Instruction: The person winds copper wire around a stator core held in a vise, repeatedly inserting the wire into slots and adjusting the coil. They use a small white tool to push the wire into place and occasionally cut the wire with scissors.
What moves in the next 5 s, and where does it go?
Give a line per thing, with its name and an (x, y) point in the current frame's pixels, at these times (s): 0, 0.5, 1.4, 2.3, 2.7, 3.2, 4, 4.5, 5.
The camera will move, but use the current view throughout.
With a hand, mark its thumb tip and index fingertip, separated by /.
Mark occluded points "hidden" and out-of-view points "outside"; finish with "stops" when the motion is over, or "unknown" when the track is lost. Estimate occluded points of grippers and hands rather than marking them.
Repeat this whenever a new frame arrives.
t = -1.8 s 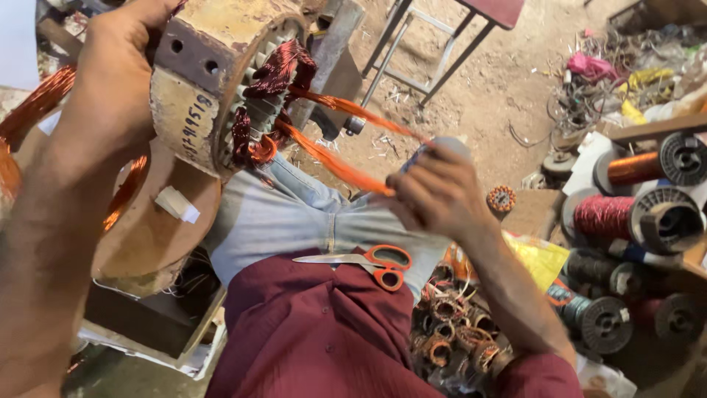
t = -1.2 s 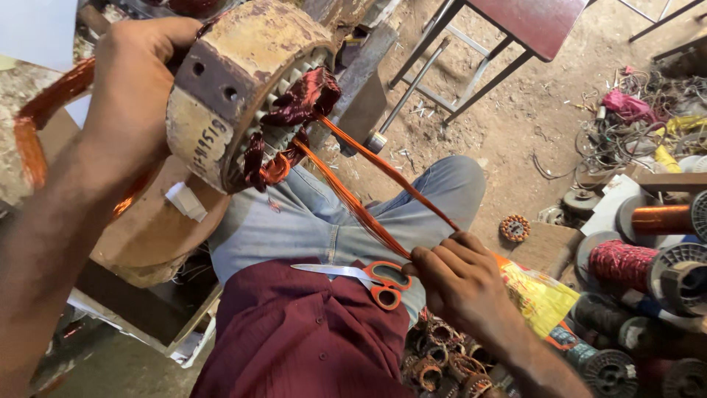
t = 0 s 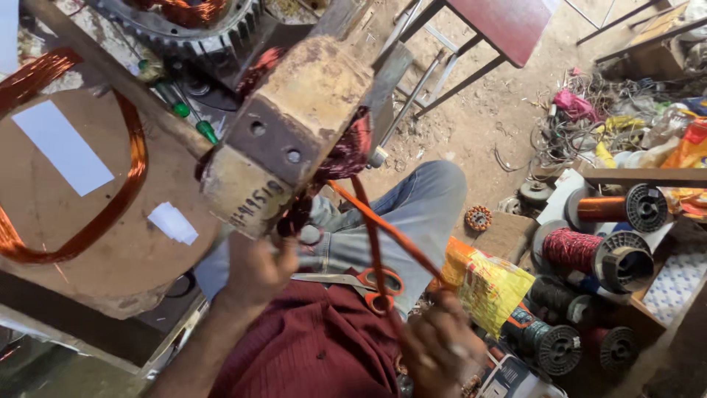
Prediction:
orange copper wire coil: (392, 243) (404, 185) (386, 173) (367, 179) (369, 184) (318, 198) (325, 196) (310, 192) (329, 187)
left hand: (289, 223)/(281, 197) (199, 207)/(206, 187) (204, 148)/(218, 122) (219, 127)/(214, 122) (217, 142)/(229, 129) (236, 135)/(256, 127) (265, 146)/(253, 117) (227, 99)/(222, 74) (241, 109)/(241, 58)
right hand: (461, 322)/(443, 305) (350, 223)/(352, 178) (337, 221)/(329, 186) (317, 213)/(321, 194) (351, 221)/(341, 194) (336, 177)/(339, 157) (343, 171)/(349, 152) (338, 166)/(345, 147) (330, 159)/(397, 106)

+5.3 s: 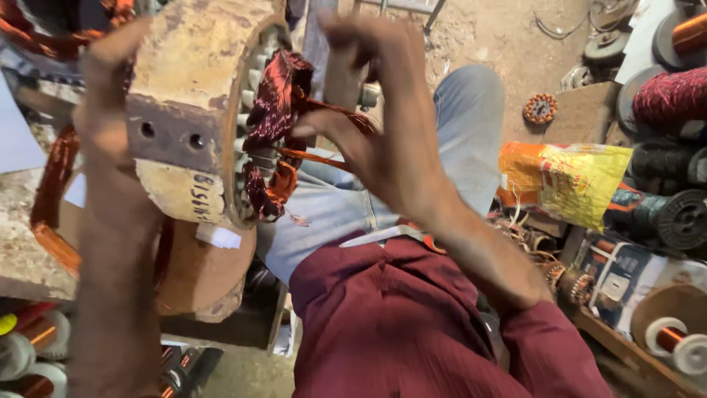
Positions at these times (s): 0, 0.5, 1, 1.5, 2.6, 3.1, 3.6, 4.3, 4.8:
orange copper wire coil: (326, 138) (349, 142) (353, 120) (374, 122) (390, 135) (339, 80) (320, 128) (336, 118) (333, 112)
left hand: (218, 129)/(182, 69) (181, 109)/(192, 111) (318, 193)/(304, 160) (347, 148)/(324, 113) (355, 137)/(322, 96) (216, 166)/(197, 119) (202, 138)/(192, 131) (203, 155)/(213, 146) (216, 158)/(229, 127)
right hand: (303, 121)/(342, 41) (396, 185)/(382, 159) (414, 139)/(419, 124) (474, 59)/(477, 61) (457, 144)/(398, 90) (330, 126)/(338, 108) (315, 164)/(306, 142) (310, 164)/(299, 144) (319, 177)/(318, 149)

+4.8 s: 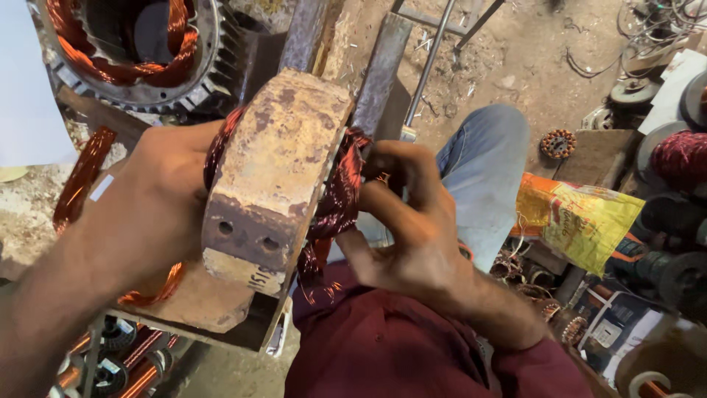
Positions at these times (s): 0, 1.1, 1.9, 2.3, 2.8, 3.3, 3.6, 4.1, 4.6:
orange copper wire coil: (378, 177) hidden (260, 159) (260, 159) (260, 159) hidden hidden hidden hidden
small white insulation strip: hidden hidden hidden (264, 217) (341, 259) (347, 271) (347, 269) (371, 235) hidden
left hand: (257, 202)/(274, 175) (226, 185)/(219, 172) (206, 254)/(199, 233) (250, 262)/(216, 255) (326, 275)/(319, 250) (325, 275)/(334, 268) (327, 271)/(329, 260) (189, 207)/(173, 194) (228, 172)/(233, 172)
right hand: (350, 224)/(354, 200) (351, 223)/(346, 212) (305, 279)/(278, 256) (290, 231)/(263, 222) (361, 261)/(361, 241) (360, 277)/(359, 263) (361, 273)/(359, 258) (379, 246)/(383, 231) (370, 239)/(362, 210)

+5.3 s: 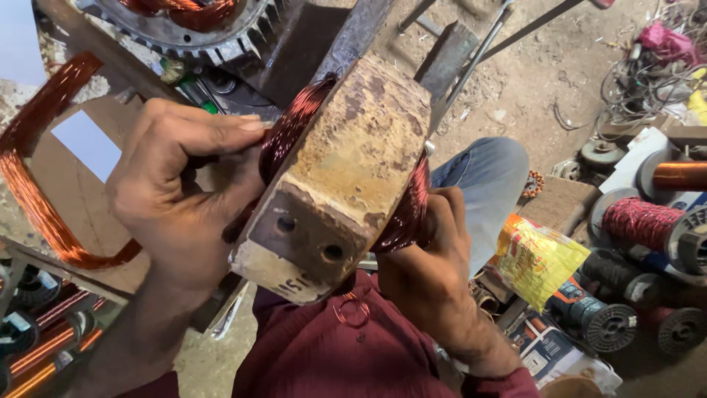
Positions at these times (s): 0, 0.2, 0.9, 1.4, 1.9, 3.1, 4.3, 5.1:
orange copper wire coil: hidden hidden hidden (364, 158) (362, 168) hidden (336, 172) (337, 172)
left hand: (261, 135)/(247, 130) (270, 158)/(268, 130) (294, 172)/(291, 145) (272, 169)/(278, 102) (279, 173)/(276, 120) (285, 167)/(287, 127) (262, 154)/(247, 102) (258, 136)/(246, 96)
right hand: (386, 242)/(380, 240) (389, 227)/(403, 229) (377, 197)/(382, 183) (364, 184)/(458, 157) (374, 181)/(454, 156) (386, 213)/(389, 204) (375, 179)/(378, 169) (386, 172)/(401, 157)

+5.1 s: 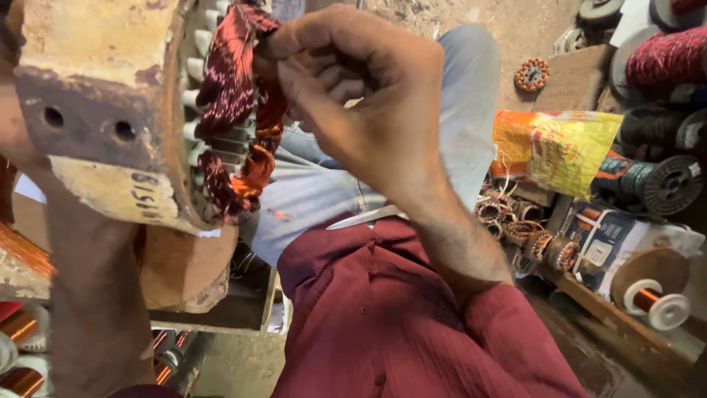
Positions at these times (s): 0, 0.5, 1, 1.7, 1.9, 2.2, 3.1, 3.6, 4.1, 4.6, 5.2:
orange copper wire coil: (271, 111) (273, 114) (275, 81) (278, 31) (278, 31) (278, 31) (278, 31) hidden hidden hidden hidden
small white insulation strip: hidden hidden hidden hidden (326, 172) (340, 186) (301, 206) hidden hidden hidden hidden
left hand: (152, 92)/(114, 53) (137, 106)/(115, 83) (92, 133)/(82, 128) (197, 216)/(174, 219) (296, 200)/(270, 183) (322, 201)/(316, 182) (227, 205)/(225, 200) (178, 43)/(134, 9) (168, 49)/(138, 15) (130, 51)/(110, 28) (180, 81)/(156, 57)
right hand: (285, 71)/(290, 46) (269, 75)/(282, 4) (375, 90)/(392, 55) (279, 181)/(256, 174) (345, 170)/(347, 159) (359, 192)/(355, 176) (342, 192)/(315, 192) (298, 82)/(294, 57) (295, 73)/(283, 43) (281, 51)/(309, 46) (332, 103)/(333, 84)

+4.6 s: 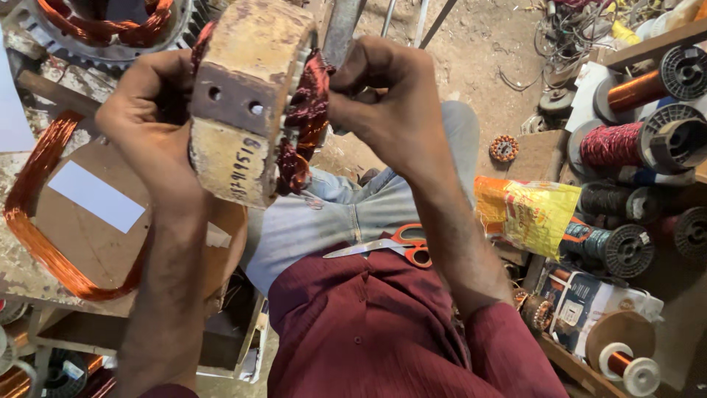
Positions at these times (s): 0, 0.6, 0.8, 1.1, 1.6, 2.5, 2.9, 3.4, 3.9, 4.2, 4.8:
beige stator core with copper windings: (254, 102) (254, 102) (254, 102) (254, 102) (254, 102) (254, 102) (260, 108) (237, 97) (267, 42) (229, 94) (278, 83)
metal vise handle rod: (389, 18) (389, 18) (389, 18) (389, 18) (389, 18) (382, 46) (381, 54) (392, 9) (403, 100) (393, 129) (394, 80)
left hand: (216, 75)/(205, 59) (245, 102)/(230, 83) (243, 99)/(224, 70) (242, 96)/(222, 66) (238, 104)/(240, 85) (238, 119)/(232, 82) (268, 202)/(168, 124) (209, 148)/(188, 43) (207, 33)/(239, 67) (127, 51)/(210, 36) (252, 91)/(267, 97)
right hand: (321, 92)/(342, 91) (350, 137)/(354, 123) (360, 138)/(351, 127) (338, 135)/(316, 125) (351, 136)/(333, 132) (328, 168)/(329, 142) (398, 35)/(374, 55) outside (413, 103)/(433, 86) (339, 130)/(363, 104) (408, 18)/outside

